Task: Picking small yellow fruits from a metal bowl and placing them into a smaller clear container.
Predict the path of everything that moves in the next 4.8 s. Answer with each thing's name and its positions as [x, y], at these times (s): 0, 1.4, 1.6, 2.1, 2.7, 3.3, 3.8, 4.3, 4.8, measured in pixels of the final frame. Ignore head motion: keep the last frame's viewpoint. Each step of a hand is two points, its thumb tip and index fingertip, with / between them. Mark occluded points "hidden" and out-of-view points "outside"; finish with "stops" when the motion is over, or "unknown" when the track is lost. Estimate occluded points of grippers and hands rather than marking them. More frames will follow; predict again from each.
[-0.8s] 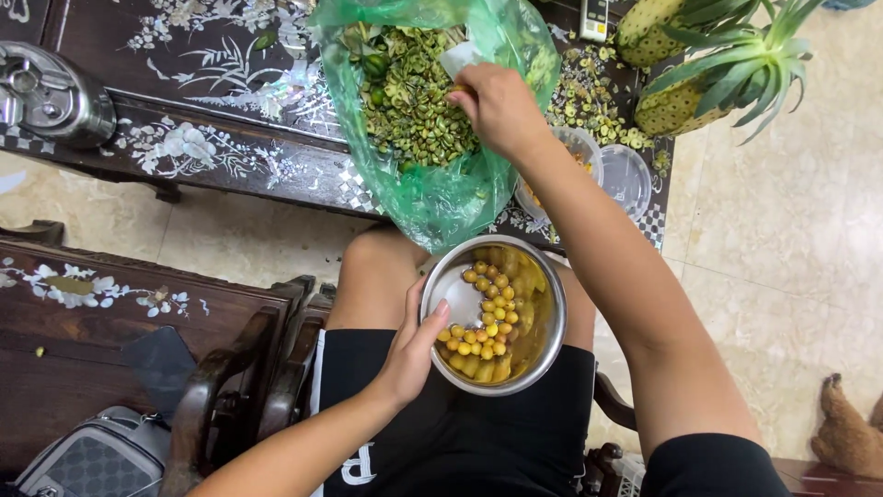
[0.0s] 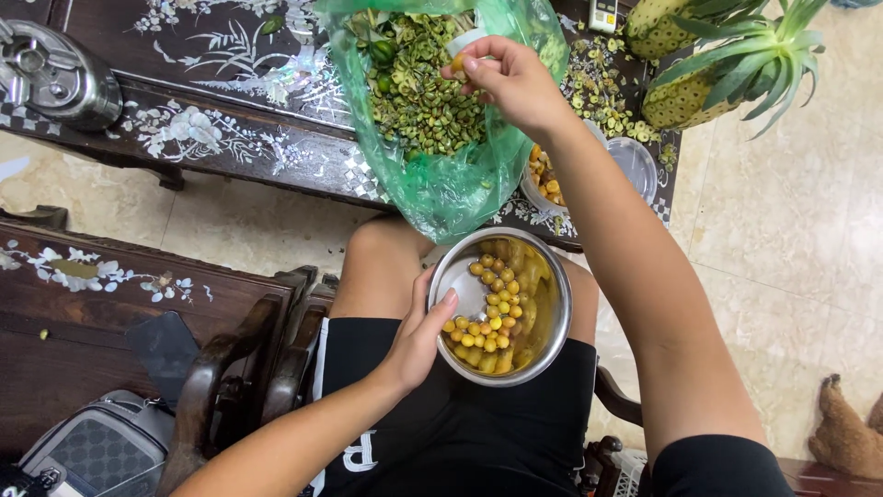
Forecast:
round metal bowl: [498, 306] [498, 298] [502, 299] [501, 302] [506, 306] [477, 271] [475, 275] [480, 287] [482, 290]
small yellow fruit: hidden hidden hidden hidden hidden [461, 325] [495, 236] hidden hidden
left hand: [448, 295]/[447, 265] [454, 295]/[448, 258] [467, 300]/[450, 254] [469, 302]/[449, 254] [464, 298]/[456, 256] [424, 274]/[422, 245] [424, 277]/[423, 250] [427, 285]/[426, 257] [430, 285]/[429, 256]
right hand: [465, 63]/[460, 63] [543, 302]/[540, 277] [496, 334]/[496, 302] [484, 311]/[492, 298] [463, 321]/[463, 297] [466, 334]/[455, 320] [500, 232]/[492, 216] [444, 81]/[458, 72] [438, 78]/[453, 70]

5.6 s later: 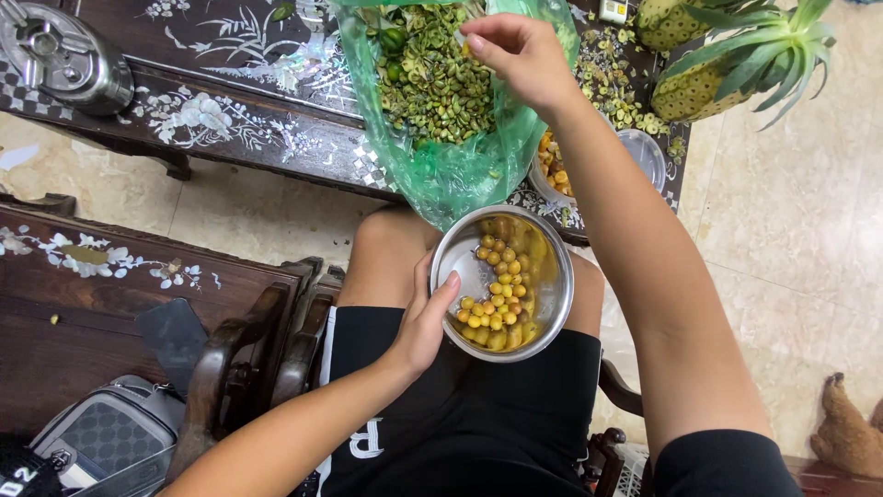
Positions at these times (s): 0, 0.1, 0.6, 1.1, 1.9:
round metal bowl: [501, 283] [502, 282] [501, 282] [521, 294] [518, 298]
small yellow fruit: [468, 47] [470, 50] [590, 94] hidden hidden
left hand: [451, 276]/[446, 248] [451, 275]/[447, 247] [451, 277]/[450, 250] [485, 296]/[464, 246] [492, 302]/[467, 252]
right hand: [471, 45]/[466, 28] [474, 46]/[472, 37] [590, 86]/[589, 83] [516, 310]/[518, 282] [497, 261]/[508, 254]

